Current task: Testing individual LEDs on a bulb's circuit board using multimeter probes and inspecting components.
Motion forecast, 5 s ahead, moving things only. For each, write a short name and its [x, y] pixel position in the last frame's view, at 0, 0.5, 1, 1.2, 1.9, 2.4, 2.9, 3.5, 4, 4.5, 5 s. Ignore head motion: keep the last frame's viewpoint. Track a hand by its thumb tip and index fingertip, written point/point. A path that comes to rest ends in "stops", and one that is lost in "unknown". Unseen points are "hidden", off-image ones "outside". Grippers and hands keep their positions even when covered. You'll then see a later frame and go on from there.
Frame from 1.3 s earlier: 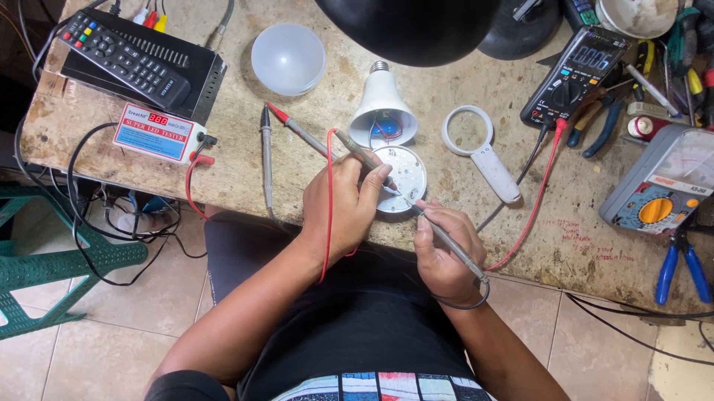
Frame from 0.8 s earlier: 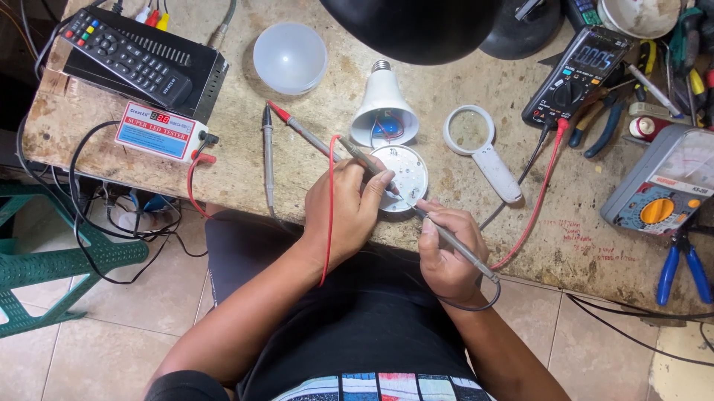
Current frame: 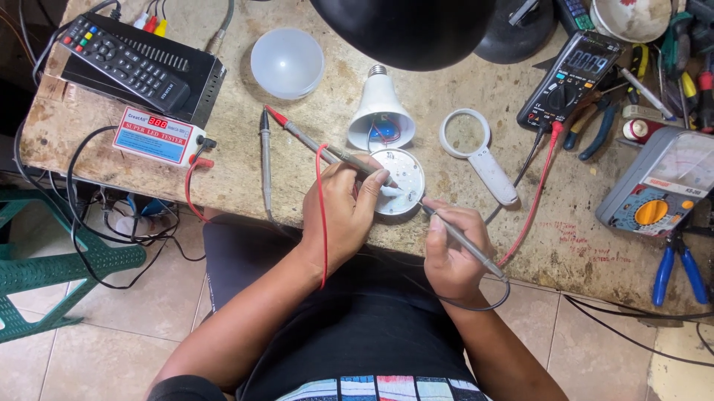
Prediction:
gray test probe with red lead: [359, 165] [359, 168] [361, 169] [361, 169] [362, 169] [327, 165] [315, 163] [318, 177] stops
gray test probe with black lead: [460, 238] [463, 220] [464, 218] [464, 218] [464, 217] [454, 180] [426, 184] stops
left hand: [379, 176]/[374, 179] [387, 171]/[384, 175] [388, 173]/[384, 176] [388, 172]/[384, 176] [389, 172]/[385, 176] [325, 152]/[331, 141] [302, 164]/[314, 145] [124, 231]/[100, 228] [26, 257]/[33, 253] [15, 251]/[45, 252] [74, 194]/[77, 193]
right hand: [436, 217]/[436, 214] [435, 198]/[438, 197] [434, 196]/[436, 195] [435, 196]/[437, 195] [434, 196]/[437, 194] [445, 162]/[440, 151] [441, 175]/[417, 162] [481, 213]/[487, 206] [485, 210]/[490, 206] [487, 211]/[494, 202] [481, 214]/[483, 205]

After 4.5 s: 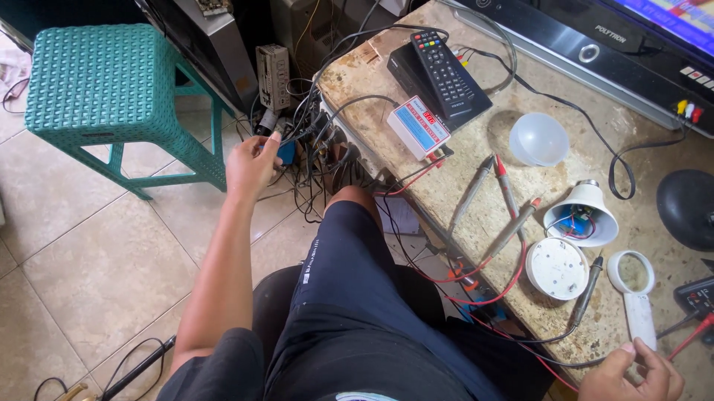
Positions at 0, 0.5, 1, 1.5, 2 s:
black power cord with plug: hidden [306, 126] [307, 123] [245, 145] outside
left hand: [277, 134]/[278, 146] [322, 124]/[315, 123] [321, 123]/[316, 126] [250, 150]/[251, 151] outside

